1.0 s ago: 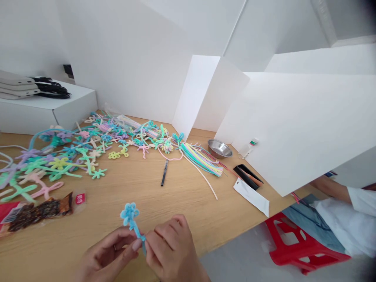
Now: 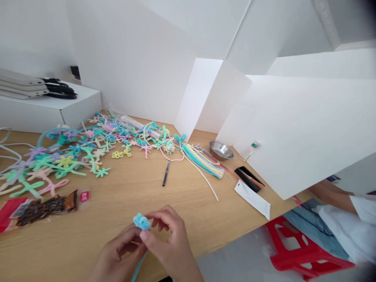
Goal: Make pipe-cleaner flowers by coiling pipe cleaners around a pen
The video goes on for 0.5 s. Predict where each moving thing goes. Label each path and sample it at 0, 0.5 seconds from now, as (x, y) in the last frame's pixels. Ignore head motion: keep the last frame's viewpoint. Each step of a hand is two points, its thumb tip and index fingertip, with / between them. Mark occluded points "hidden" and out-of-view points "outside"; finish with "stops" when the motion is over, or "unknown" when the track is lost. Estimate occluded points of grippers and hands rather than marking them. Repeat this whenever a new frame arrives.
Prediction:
light blue pipe-cleaner flower: (143, 229) (150, 224)
right hand: (145, 234)/(146, 221) (149, 220)/(148, 222)

